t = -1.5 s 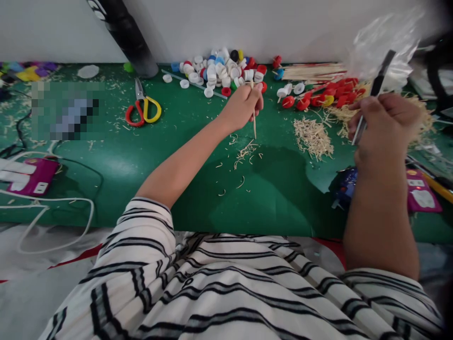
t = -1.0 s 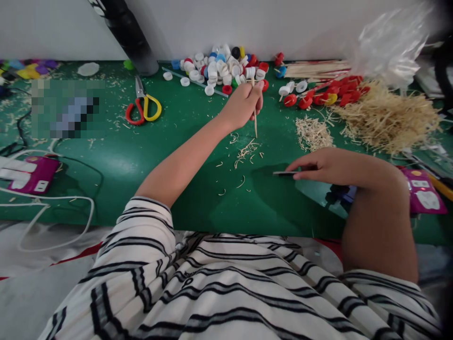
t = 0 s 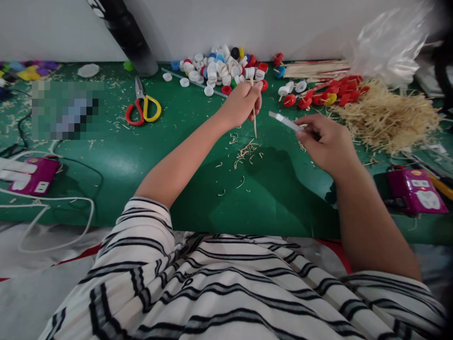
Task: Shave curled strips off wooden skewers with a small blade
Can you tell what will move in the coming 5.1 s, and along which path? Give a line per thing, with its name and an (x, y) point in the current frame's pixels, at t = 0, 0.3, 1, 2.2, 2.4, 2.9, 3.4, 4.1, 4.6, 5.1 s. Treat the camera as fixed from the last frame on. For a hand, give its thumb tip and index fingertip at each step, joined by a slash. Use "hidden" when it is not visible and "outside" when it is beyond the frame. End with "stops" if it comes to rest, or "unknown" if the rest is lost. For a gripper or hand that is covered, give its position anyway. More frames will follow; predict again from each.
thin wooden skewer: (254, 110) (255, 111) (254, 109) (255, 110) (255, 110) (257, 109) (256, 112) (242, 113) (243, 112) (243, 118)
small black-handled blade: (294, 126) (281, 136) (272, 140) (280, 132) (275, 135) (272, 140) (276, 136) (269, 128) (258, 133) (255, 133)
left hand: (269, 73)/(258, 109) (272, 72)/(260, 112) (267, 74)/(257, 113) (272, 69)/(260, 115) (273, 70)/(259, 116) (276, 74)/(259, 114) (279, 69)/(263, 114) (278, 58)/(255, 99) (262, 44)/(244, 97) (265, 47)/(243, 94)
right hand: (297, 134)/(293, 124) (283, 139)/(273, 128) (279, 142)/(268, 138) (286, 133)/(279, 128) (284, 135)/(275, 132) (282, 141)/(278, 143) (284, 136)/(275, 131) (280, 136)/(268, 121) (269, 141)/(258, 129) (266, 143)/(253, 130)

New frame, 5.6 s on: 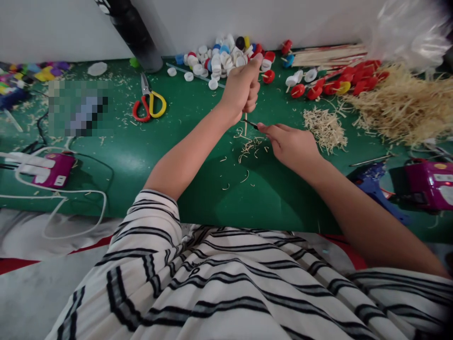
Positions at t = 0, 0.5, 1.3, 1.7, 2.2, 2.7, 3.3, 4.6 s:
thin wooden skewer: (246, 110) (248, 109) (248, 110) (246, 110) (250, 108) (255, 113) (250, 106) (254, 106)
small black-handled blade: (259, 127) (260, 128) (261, 138) (260, 138) (262, 140) (263, 140) (260, 139) (272, 139)
left hand: (267, 37)/(244, 84) (266, 34)/(247, 84) (272, 58)/(250, 87) (268, 56)/(246, 86) (268, 63)/(253, 86) (269, 71)/(261, 96) (272, 65)/(255, 92) (284, 43)/(255, 82)
right hand: (272, 136)/(259, 126) (270, 136)/(256, 125) (269, 142)/(259, 133) (268, 144)/(257, 134) (269, 146)/(258, 136) (269, 146)/(258, 136) (264, 143)/(254, 135) (270, 139)/(277, 144)

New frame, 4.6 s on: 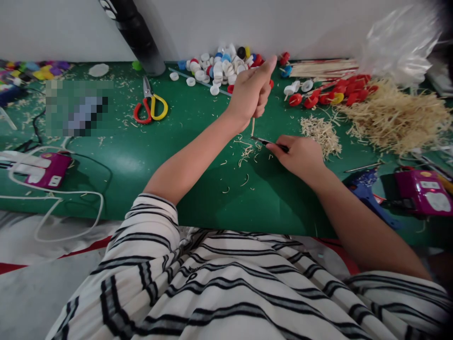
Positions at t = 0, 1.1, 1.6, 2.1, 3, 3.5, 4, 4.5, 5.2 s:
thin wooden skewer: (255, 113) (255, 116) (252, 116) (252, 117) (255, 118) (252, 119) (251, 120) stops
small black-handled blade: (270, 144) (268, 147) (264, 134) stops
left hand: (284, 57)/(256, 91) (254, 105)/(255, 103) (272, 75)/(256, 97) (271, 77)/(257, 96) (255, 69)/(254, 96) (250, 68)/(249, 96) (254, 72)/(247, 99) (264, 71)/(249, 98) (267, 84)/(251, 99)
right hand: (269, 145)/(275, 149) (272, 148)/(267, 142) (268, 138)/(263, 132) (263, 142)/(259, 137) (267, 137)/(261, 135) (267, 140)/(262, 139) stops

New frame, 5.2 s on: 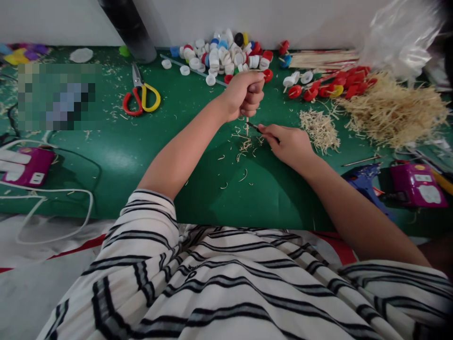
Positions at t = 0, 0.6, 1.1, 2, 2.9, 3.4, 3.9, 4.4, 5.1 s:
left hand: (267, 72)/(251, 90) (278, 68)/(256, 94) (275, 68)/(256, 92) (271, 76)/(258, 88) (273, 70)/(263, 94) (273, 41)/(266, 94) (272, 44)/(263, 91) (275, 59)/(261, 90) (269, 58)/(263, 92)

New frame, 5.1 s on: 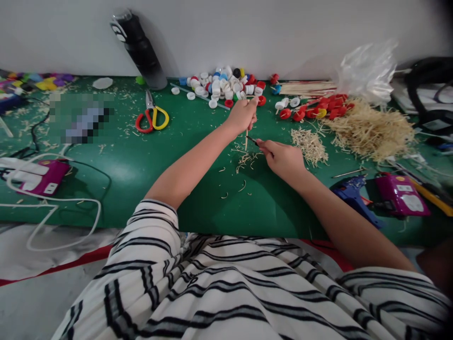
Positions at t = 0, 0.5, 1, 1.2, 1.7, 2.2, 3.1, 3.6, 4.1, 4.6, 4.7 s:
left hand: (261, 90)/(257, 115) (257, 95)/(254, 116) (265, 91)/(258, 118) (260, 88)/(254, 116) (260, 91)/(254, 117) (256, 96)/(250, 113) (260, 101)/(257, 117) (259, 104)/(255, 124) (253, 103)/(251, 123) (259, 105)/(256, 123) (259, 103)/(256, 122)

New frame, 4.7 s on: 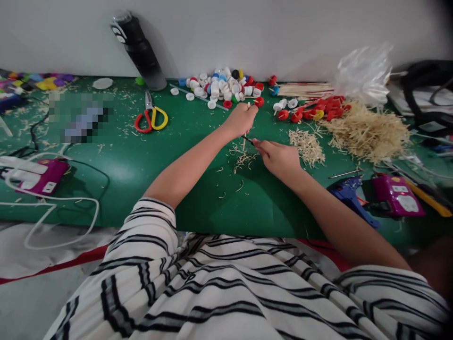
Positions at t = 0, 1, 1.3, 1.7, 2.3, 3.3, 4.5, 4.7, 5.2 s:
small black-handled blade: (256, 143) (254, 154) (256, 143) (256, 147) (257, 155) (256, 146) (255, 144) (256, 145) (258, 148)
left hand: (257, 104)/(254, 123) (259, 90)/(256, 119) (264, 93)/(258, 120) (258, 99)/(252, 119) (256, 93)/(249, 116) (249, 99)/(246, 114) (257, 110)/(254, 119) stops
right hand: (259, 147)/(254, 145) (255, 155)/(251, 152) (259, 145)/(255, 144) (259, 150)/(254, 148) (259, 156)/(254, 153) (257, 153)/(253, 150) (260, 149)/(254, 147) (260, 150)/(256, 149) (261, 153)/(257, 150)

